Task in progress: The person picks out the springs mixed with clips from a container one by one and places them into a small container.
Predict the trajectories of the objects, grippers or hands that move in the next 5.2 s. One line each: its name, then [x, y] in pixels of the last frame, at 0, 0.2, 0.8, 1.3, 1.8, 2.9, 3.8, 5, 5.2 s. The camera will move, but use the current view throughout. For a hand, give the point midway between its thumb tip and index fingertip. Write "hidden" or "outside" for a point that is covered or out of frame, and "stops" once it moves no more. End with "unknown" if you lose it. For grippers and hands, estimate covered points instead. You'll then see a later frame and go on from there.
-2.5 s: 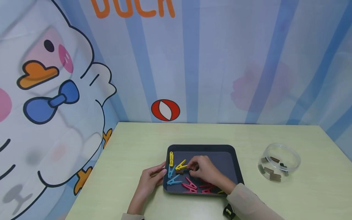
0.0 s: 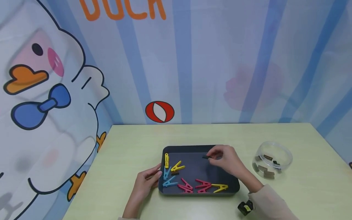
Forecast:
black coil spring: [206, 157] [209, 156] [216, 154] [219, 154] [225, 153] [242, 149] [255, 147] [267, 149] hidden
right hand: [205, 155] [208, 154] [214, 152] [218, 151] [224, 150] [238, 148] [251, 147] [262, 148] [261, 147]

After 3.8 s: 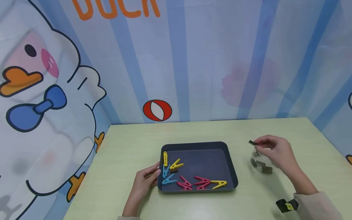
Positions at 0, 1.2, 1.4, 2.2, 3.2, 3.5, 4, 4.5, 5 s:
black coil spring: [252, 143] [264, 144] hidden hidden hidden hidden hidden hidden hidden
right hand: [249, 143] [259, 143] [259, 143] [257, 140] [230, 143] [221, 145] [208, 146] [200, 148] [194, 152]

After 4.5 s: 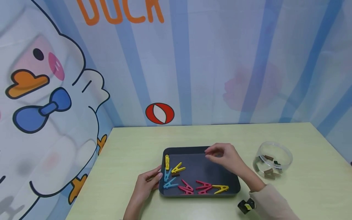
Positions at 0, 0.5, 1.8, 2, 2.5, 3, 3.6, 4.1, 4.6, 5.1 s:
right hand: [202, 152] [196, 155] [182, 162] [181, 163] [178, 165] [177, 166] [176, 168] stops

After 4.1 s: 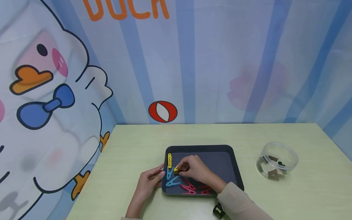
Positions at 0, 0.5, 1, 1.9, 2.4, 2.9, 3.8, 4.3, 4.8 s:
brown coil spring: [178, 173] [178, 173] [178, 172] [179, 172] [179, 172] [180, 170] [187, 165] [190, 164] [195, 162]
right hand: [178, 167] [178, 167] [178, 168] [178, 167] [179, 166] [181, 165] [188, 162] [191, 161] [195, 159]

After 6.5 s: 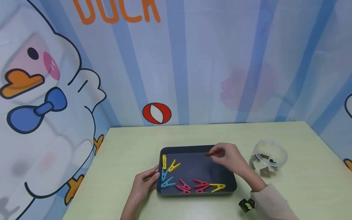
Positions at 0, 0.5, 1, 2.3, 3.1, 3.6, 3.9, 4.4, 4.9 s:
brown coil spring: [208, 155] [216, 152] [226, 149] [254, 143] [264, 145] [264, 145] [265, 146] [263, 156] [263, 156]
right hand: [207, 153] [215, 150] [223, 147] [249, 142] [259, 145] [259, 146] [259, 146] [259, 145] [261, 143]

